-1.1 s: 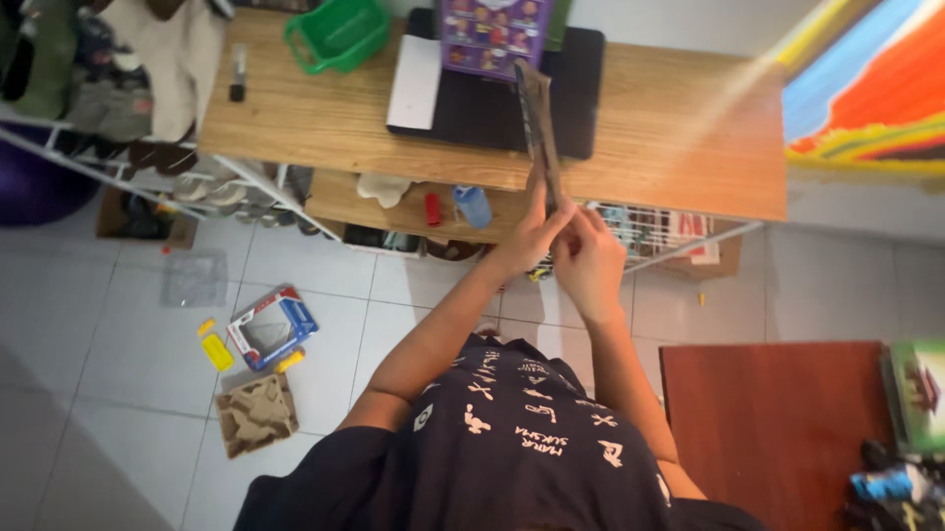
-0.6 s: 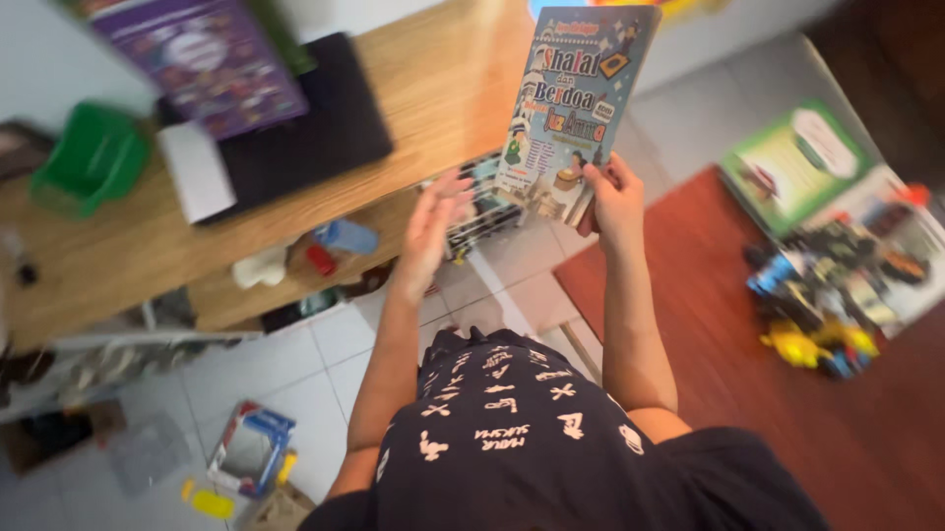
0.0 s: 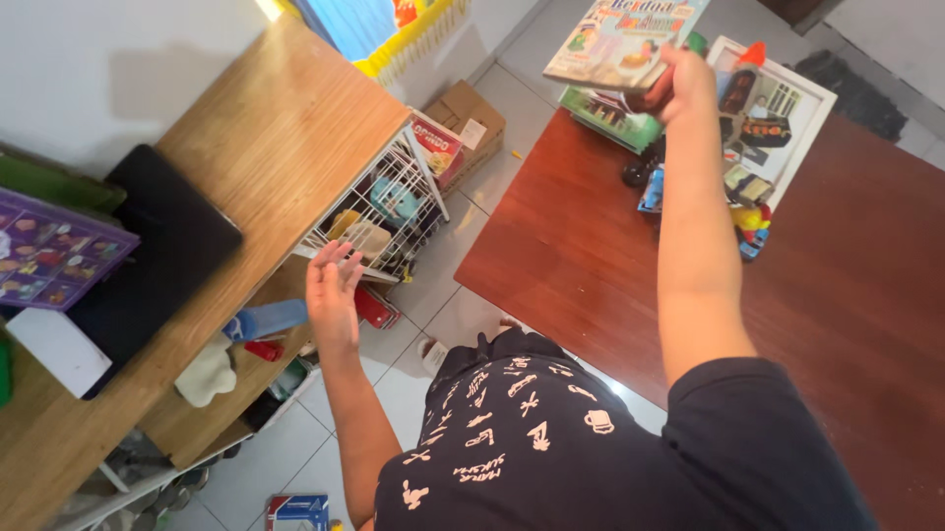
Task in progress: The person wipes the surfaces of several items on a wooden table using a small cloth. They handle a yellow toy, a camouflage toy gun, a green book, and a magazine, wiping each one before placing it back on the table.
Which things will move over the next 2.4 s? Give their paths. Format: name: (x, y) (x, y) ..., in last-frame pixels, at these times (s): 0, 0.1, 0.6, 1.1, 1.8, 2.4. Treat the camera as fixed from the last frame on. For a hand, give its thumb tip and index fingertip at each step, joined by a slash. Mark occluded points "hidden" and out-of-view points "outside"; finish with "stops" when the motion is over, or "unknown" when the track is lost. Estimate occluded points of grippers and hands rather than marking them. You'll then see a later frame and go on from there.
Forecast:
colorful Shalat dan Berdoa booklet: (628, 32) (637, 35) (636, 59) (630, 78) (605, 76) (605, 76)
small reddish cloth: (650, 94) (654, 91) (669, 105) (678, 112) (448, 142) (387, 188)
left hand: (329, 266)/(333, 245) (333, 263)/(336, 242) (344, 262)/(351, 243) (347, 262)/(356, 246) (322, 279)/(331, 262) (153, 317)/(148, 306)
right hand: (666, 42)/(651, 44) (672, 38)/(655, 39) (658, 74)/(654, 95) (659, 104)/(677, 118) (456, 103)/(439, 112) (384, 165)/(378, 166)

